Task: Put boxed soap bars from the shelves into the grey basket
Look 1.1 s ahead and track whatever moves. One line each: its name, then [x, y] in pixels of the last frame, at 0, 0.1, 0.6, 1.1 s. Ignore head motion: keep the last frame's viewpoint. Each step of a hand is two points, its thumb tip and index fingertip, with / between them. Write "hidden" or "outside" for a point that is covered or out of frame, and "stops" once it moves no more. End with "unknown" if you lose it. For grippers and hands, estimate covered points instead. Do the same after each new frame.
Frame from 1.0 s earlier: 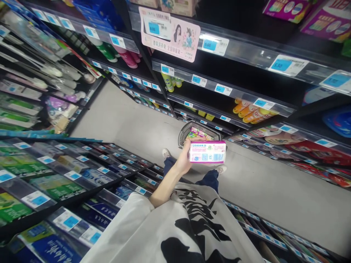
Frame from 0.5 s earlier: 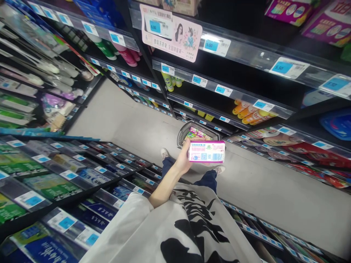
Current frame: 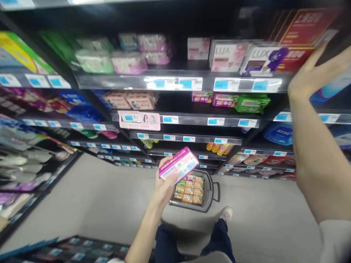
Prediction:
magenta and white soap box: [178, 165] [179, 145] [195, 99] hidden
left hand: [178, 174]/[172, 158] [182, 152]/[173, 139] [197, 103]/[191, 91] unknown

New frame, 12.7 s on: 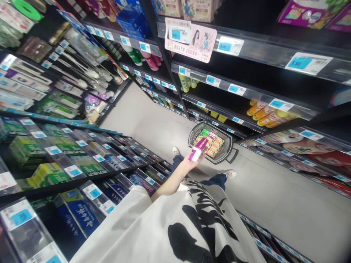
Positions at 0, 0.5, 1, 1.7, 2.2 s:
magenta and white soap box: [197, 150] [201, 144] [202, 151] [270, 99] outside
left hand: [200, 145]/[203, 143] [200, 143]/[191, 136] [201, 151]/[201, 147] [275, 99]/[263, 90] outside

